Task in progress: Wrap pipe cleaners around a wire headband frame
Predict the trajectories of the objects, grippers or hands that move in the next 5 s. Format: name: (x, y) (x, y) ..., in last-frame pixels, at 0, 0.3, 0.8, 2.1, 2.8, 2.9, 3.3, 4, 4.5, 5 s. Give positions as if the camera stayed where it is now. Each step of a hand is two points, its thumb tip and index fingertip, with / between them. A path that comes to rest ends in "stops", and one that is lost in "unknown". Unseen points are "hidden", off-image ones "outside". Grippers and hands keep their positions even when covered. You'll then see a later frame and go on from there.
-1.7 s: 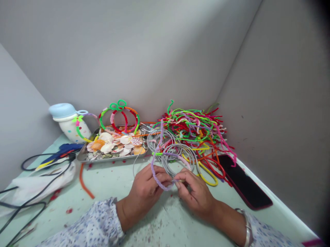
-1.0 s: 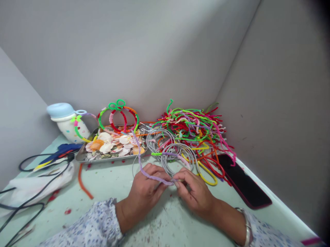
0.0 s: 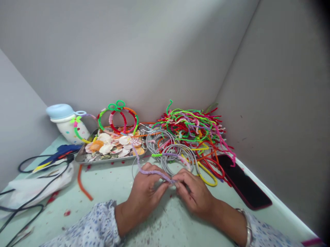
purple pipe cleaner: (143, 172) (143, 172) (147, 165) (150, 162) (156, 156) (157, 155) (156, 156) (155, 155) (156, 156) (165, 159)
left hand: (169, 181)/(172, 181) (171, 182)/(171, 182) (170, 183)/(169, 184) (169, 180)/(170, 186) (168, 179)/(166, 190) (168, 178)/(165, 190) (168, 177)/(168, 188) (168, 177)/(168, 186) (168, 176)/(168, 185) (166, 181)/(169, 179)

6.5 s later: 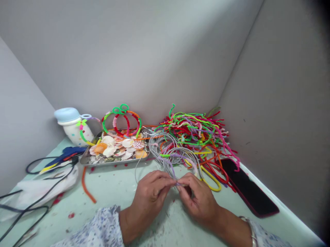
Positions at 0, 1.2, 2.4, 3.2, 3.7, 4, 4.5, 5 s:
purple pipe cleaner: (171, 165) (174, 166) (167, 166) (166, 164) (167, 166) (170, 173) (181, 202) (167, 187)
partly wrapped wire headband frame: (166, 156) (166, 154) (166, 155) (166, 154) (170, 147) (169, 148) (174, 145) (173, 146)
left hand: (170, 184)/(178, 183) (171, 183)/(175, 183) (170, 187)/(176, 186) (170, 189)/(174, 183) (172, 191)/(179, 179) (174, 194)/(179, 189) (171, 204)/(186, 205) (176, 206)/(190, 215)
right hand: (181, 186)/(178, 185) (180, 185)/(177, 185) (180, 186)/(178, 186) (179, 185)/(176, 183) (185, 179)/(181, 178) (185, 183)/(182, 183) (191, 174)/(188, 172) (190, 173)/(187, 170)

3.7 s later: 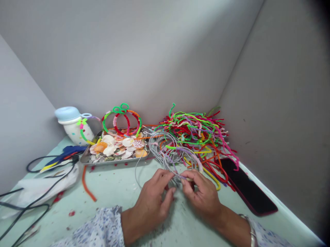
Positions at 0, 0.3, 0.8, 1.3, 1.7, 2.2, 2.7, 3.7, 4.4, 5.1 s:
purple pipe cleaner: (167, 165) (169, 172) (180, 201) (167, 186) (162, 171) (153, 213) (146, 219) (143, 213) (139, 206) (140, 196)
partly wrapped wire headband frame: (170, 147) (169, 147) (174, 144) (173, 145) (172, 146) (167, 151) (164, 155) (164, 156) (162, 157) (162, 159)
left hand: (172, 190)/(179, 178) (174, 193)/(179, 188) (171, 202)/(185, 204) (176, 205)/(189, 213) (165, 186)/(182, 180) (169, 183)/(179, 175) (173, 184)/(176, 180) (173, 186)/(176, 182) (172, 187)/(177, 187) (173, 185)/(174, 189)
right hand: (185, 179)/(181, 177) (184, 182)/(181, 182) (190, 173)/(188, 171) (189, 173)/(186, 170) (188, 173)/(186, 170) (184, 179)/(181, 178) (180, 184)/(177, 183) (181, 184)/(177, 184) (180, 187)/(176, 186) (179, 189)/(177, 190)

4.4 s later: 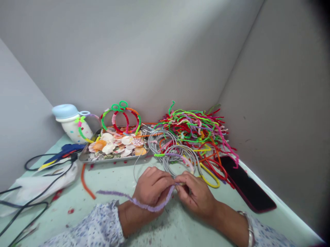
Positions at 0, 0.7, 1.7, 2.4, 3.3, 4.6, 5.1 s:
purple pipe cleaner: (138, 204) (139, 194) (143, 173) (144, 174) (148, 165) (156, 157) (154, 158)
left hand: (171, 185)/(176, 185) (172, 183)/(173, 187) (171, 177)/(171, 178) (171, 180)/(177, 179) (171, 180)/(178, 178) (170, 181)/(176, 179) (170, 180)/(174, 181)

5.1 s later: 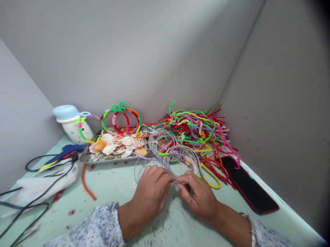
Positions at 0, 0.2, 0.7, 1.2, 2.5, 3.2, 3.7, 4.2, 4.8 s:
purple pipe cleaner: (155, 159) (155, 160) (155, 162) (152, 164) (167, 165) (174, 179) (159, 182) (161, 185) (174, 190)
partly wrapped wire headband frame: (164, 154) (164, 155) (164, 155) (164, 156) (170, 147) (168, 147) stops
left hand: (170, 181)/(175, 182) (171, 181)/(175, 182) (172, 183)/(174, 186) (175, 185)/(174, 190) (165, 178)/(169, 169) (172, 184)/(178, 178) (175, 181)/(176, 185) (175, 182)/(174, 188) (178, 181)/(181, 187)
right hand: (180, 184)/(177, 183) (180, 184)/(177, 183) (180, 185)/(177, 185) (180, 188)/(177, 187) (187, 175)/(182, 172) (187, 176)/(183, 173) (180, 183)/(177, 178) (180, 183)/(175, 179) (185, 177)/(180, 173)

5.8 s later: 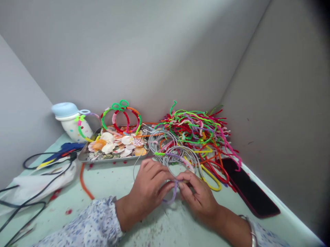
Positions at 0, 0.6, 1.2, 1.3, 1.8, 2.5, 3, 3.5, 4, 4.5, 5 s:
purple pipe cleaner: (168, 202) (166, 202) (166, 203) (166, 202) (166, 198) (167, 197) (166, 181) (156, 174) (145, 184) (144, 175) (145, 184)
partly wrapped wire headband frame: (161, 154) (161, 155) (161, 156) (161, 156) (161, 156) (161, 157) (167, 150) (168, 147) (163, 155) stops
left hand: (174, 181)/(174, 180) (174, 182)/(173, 183) (176, 184)/(171, 186) (175, 185)/(171, 186) (174, 183)/(171, 188) (172, 181)/(170, 189) (162, 179)/(168, 171) (176, 199)/(185, 185) (171, 183)/(175, 182) (173, 182)/(172, 190) (171, 183)/(176, 183)
right hand: (181, 183)/(176, 182) (181, 184)/(176, 182) (182, 187)/(175, 184) (182, 188)/(175, 184) (180, 190)/(175, 188) (181, 191)/(174, 189) (187, 177)/(184, 174) (187, 177)/(184, 173) (182, 186)/(176, 184) (180, 189)/(174, 187) (183, 184)/(178, 182)

